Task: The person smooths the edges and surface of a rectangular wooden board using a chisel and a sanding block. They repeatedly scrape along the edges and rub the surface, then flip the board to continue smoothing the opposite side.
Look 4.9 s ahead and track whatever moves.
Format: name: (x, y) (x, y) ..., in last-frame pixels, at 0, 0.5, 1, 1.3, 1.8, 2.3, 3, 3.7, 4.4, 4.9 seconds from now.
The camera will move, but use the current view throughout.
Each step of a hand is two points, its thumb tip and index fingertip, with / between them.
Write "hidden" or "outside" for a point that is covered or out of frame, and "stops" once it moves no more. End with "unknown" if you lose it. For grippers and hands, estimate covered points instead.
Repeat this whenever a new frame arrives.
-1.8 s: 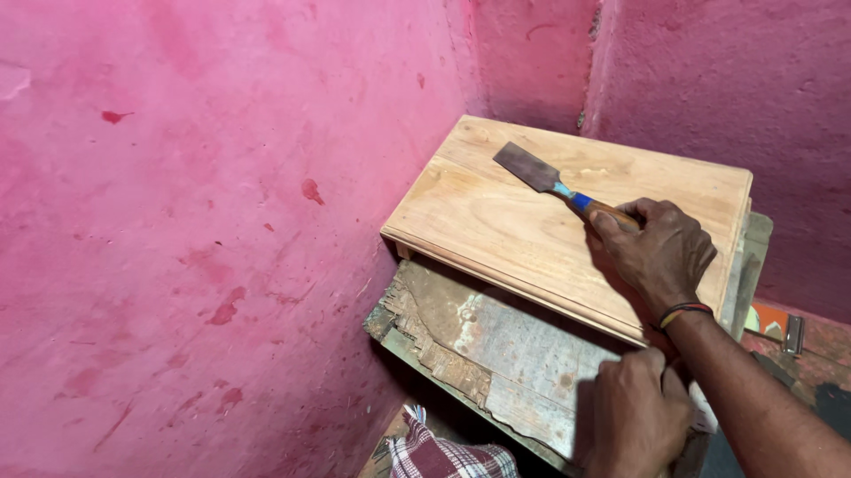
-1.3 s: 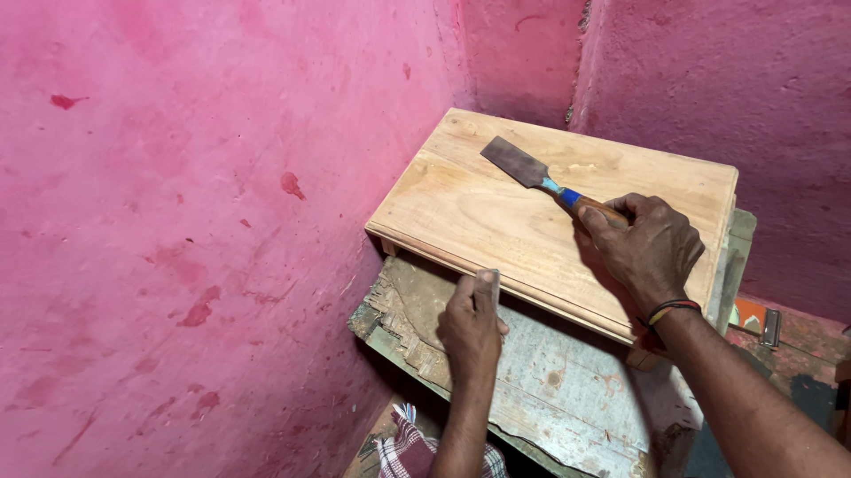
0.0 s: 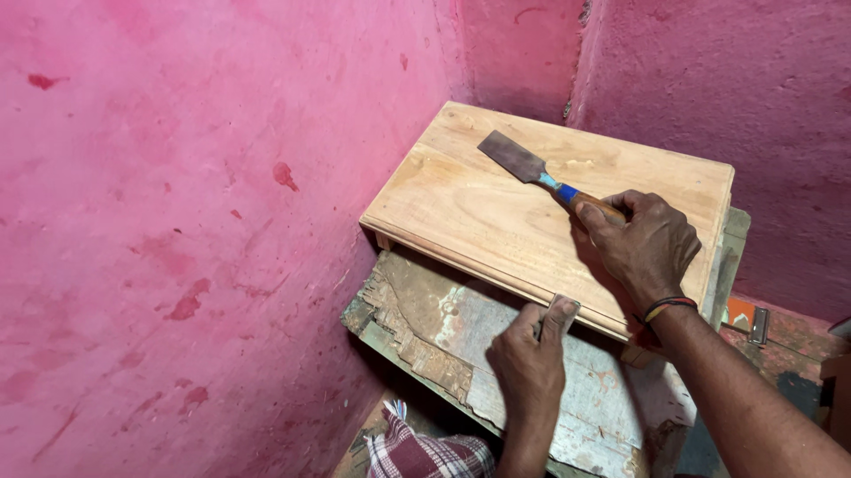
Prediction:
wooden-handled chisel: (560, 190) (561, 191) (562, 189) (561, 190) (563, 192) (565, 192) (564, 189) (561, 190) (562, 190) (528, 272)
brown sandpaper strip: (561, 313) (564, 314) (569, 312) (568, 313) (511, 293) (488, 285) (544, 302) (604, 331) (510, 310) (462, 323)
left hand: (567, 305)/(552, 344) (559, 303)/(560, 313) (569, 301)/(566, 323) (567, 302)/(566, 324) (510, 281)/(511, 306) (491, 276)/(488, 306) (545, 292)/(544, 320) (614, 316)/(606, 344) (508, 312)/(513, 325) (445, 313)/(452, 317)
right hand: (579, 210)/(605, 211) (581, 211)/(606, 211) (581, 210)/(609, 209) (582, 210)/(610, 211) (585, 212)/(611, 212) (585, 212)/(614, 211) (585, 212)/(612, 210) (583, 209)/(609, 212) (577, 222)/(603, 215) (561, 308)/(593, 297)

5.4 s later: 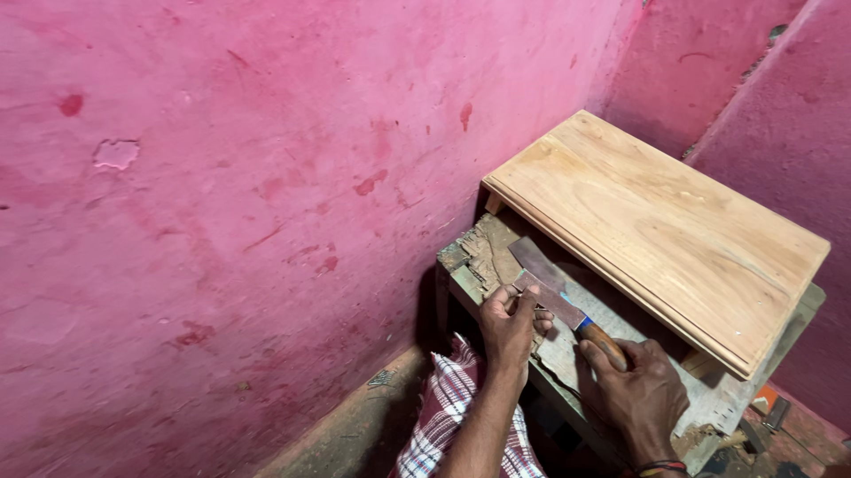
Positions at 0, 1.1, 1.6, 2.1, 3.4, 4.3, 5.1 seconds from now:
brown sandpaper strip: (549, 300) (589, 308) (681, 290) (676, 285) (675, 287) (681, 285) (681, 319)
left hand: (534, 286)/(535, 293) (594, 311)/(581, 284) (589, 294)/(589, 282) (585, 298)/(589, 291) (583, 299)/(588, 292) (585, 298)/(587, 291) (625, 221)/(599, 182)
right hand: (584, 349)/(616, 351) (591, 355)/(603, 311) (703, 296)/(689, 277) (693, 295)/(686, 282) (666, 293)/(677, 287) (670, 292)/(681, 283) (674, 329)/(678, 300)

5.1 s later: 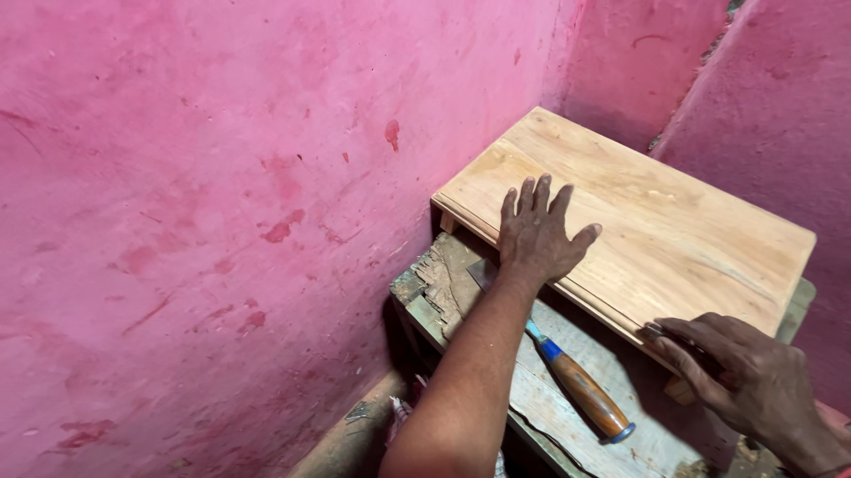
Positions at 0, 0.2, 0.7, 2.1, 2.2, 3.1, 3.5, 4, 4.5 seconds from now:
brown sandpaper strip: (672, 340) (669, 345) (578, 281) (611, 327) (654, 366) (582, 313) (657, 375) (592, 313) (568, 287)
left hand: (598, 227)/(565, 182) (597, 227)/(565, 184) (580, 218)/(565, 185) (566, 218)/(571, 193) stops
right hand: (664, 353)/(666, 317) (666, 362)/(675, 329) (586, 306)/(589, 284) (621, 357)/(617, 321) (660, 395)/(660, 351) (589, 340)/(583, 305) (658, 376)/(659, 348) (597, 330)/(598, 310) (566, 303)/(572, 280)

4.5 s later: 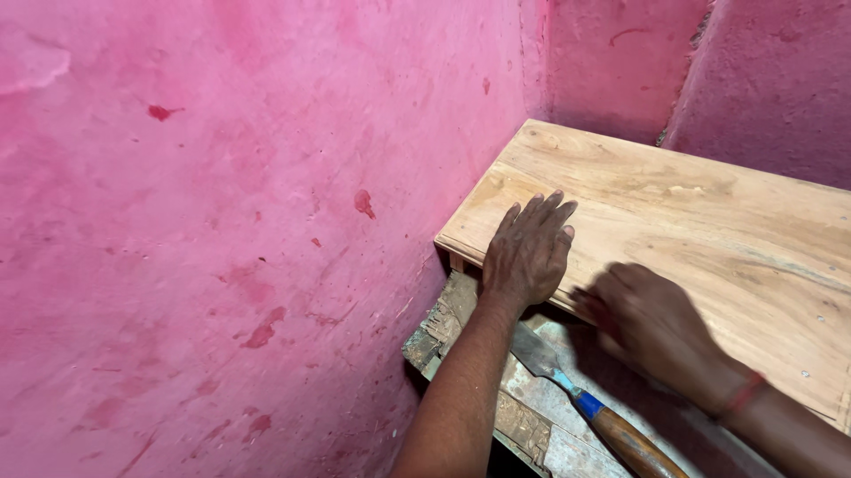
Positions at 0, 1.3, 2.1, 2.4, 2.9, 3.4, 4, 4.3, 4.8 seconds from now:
wooden-handled chisel: (584, 400) (584, 400) (584, 400) (584, 400) (584, 400) (605, 345) (603, 362) (605, 358) (590, 335)
brown sandpaper strip: (592, 307) (780, 399) (793, 395) (731, 285) (706, 274) (695, 274) stops
left hand: (567, 230)/(567, 203) (568, 231)/(568, 205) (569, 227)/(569, 202) (569, 228)/(553, 201) (646, 417)/(542, 361) (630, 365)/(586, 328) (625, 339)/(600, 322) (639, 426)/(581, 318) (615, 370)/(581, 322)
right hand: (594, 324)/(593, 298) (753, 375)/(745, 372) (755, 363)/(755, 357) (750, 286)/(753, 280) (711, 268)/(728, 280) (706, 268)/(722, 283) (704, 267)/(722, 286) (705, 265)/(728, 283) (704, 267)/(723, 289)

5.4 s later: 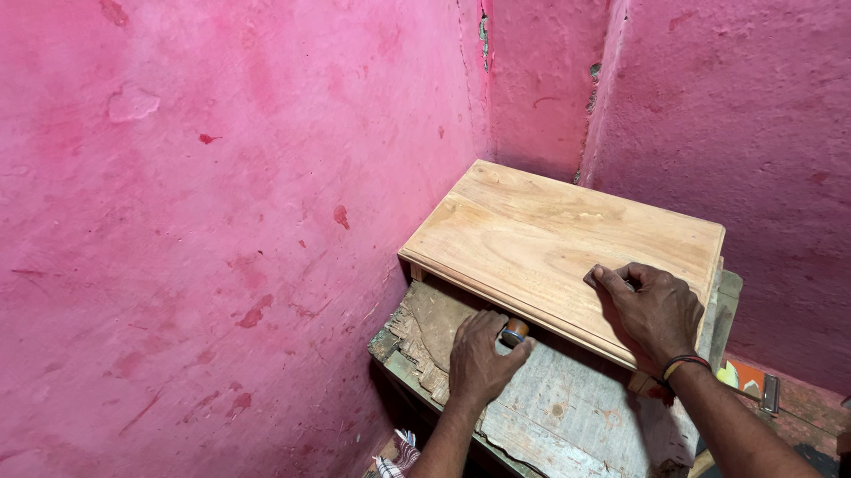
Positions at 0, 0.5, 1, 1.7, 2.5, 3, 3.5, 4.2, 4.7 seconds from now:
brown sandpaper strip: (593, 279) (593, 279) (595, 281) (595, 282) (597, 282) (605, 290) (620, 292) (690, 333) (701, 320)
rectangular wooden board with feet: (566, 259) (566, 259) (566, 259) (566, 258) (560, 261) (556, 265) (550, 281) (548, 282) (546, 288)
left hand: (534, 343)/(504, 320) (521, 340)/(497, 319) (497, 292)/(485, 302) (464, 263)/(442, 278) (465, 269)/(452, 284) (460, 288)/(445, 304) (444, 304)/(437, 313) (447, 313)/(435, 327) (458, 334)/(449, 344)
right hand: (598, 274)/(612, 291) (597, 274)/(613, 294) (599, 276)/(615, 296) (599, 278)/(617, 295) (603, 277)/(619, 295) (607, 286)/(626, 308) (628, 285)/(644, 309) (707, 333)/(709, 361) (715, 315)/(711, 329)

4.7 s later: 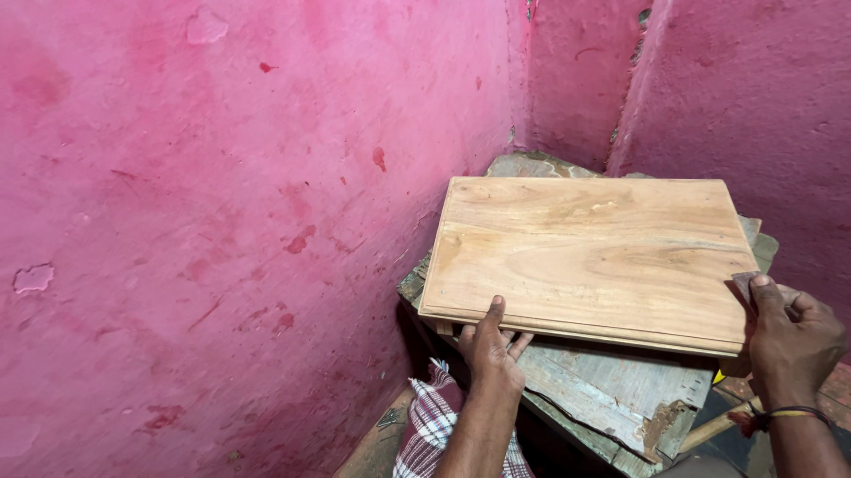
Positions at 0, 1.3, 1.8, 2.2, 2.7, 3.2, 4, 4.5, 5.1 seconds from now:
brown sandpaper strip: (749, 293) (797, 348) (805, 355) (806, 343) (749, 244) (766, 318) (771, 323) (738, 248) (742, 234)
rectangular wooden board with feet: (588, 258) (584, 272) (574, 284) stops
left hand: (500, 301)/(490, 309) (758, 264)/(728, 222) (746, 217)/(712, 187) (735, 212)/(705, 183) (740, 204)/(709, 178) stops
right hand: (764, 289)/(758, 302) (805, 319)/(791, 318) (803, 312)/(796, 314) (803, 297)/(789, 302) (750, 221)/(753, 223) (768, 285)/(766, 291) (760, 283)/(756, 294) (732, 216)/(731, 226) (739, 201)/(730, 205)

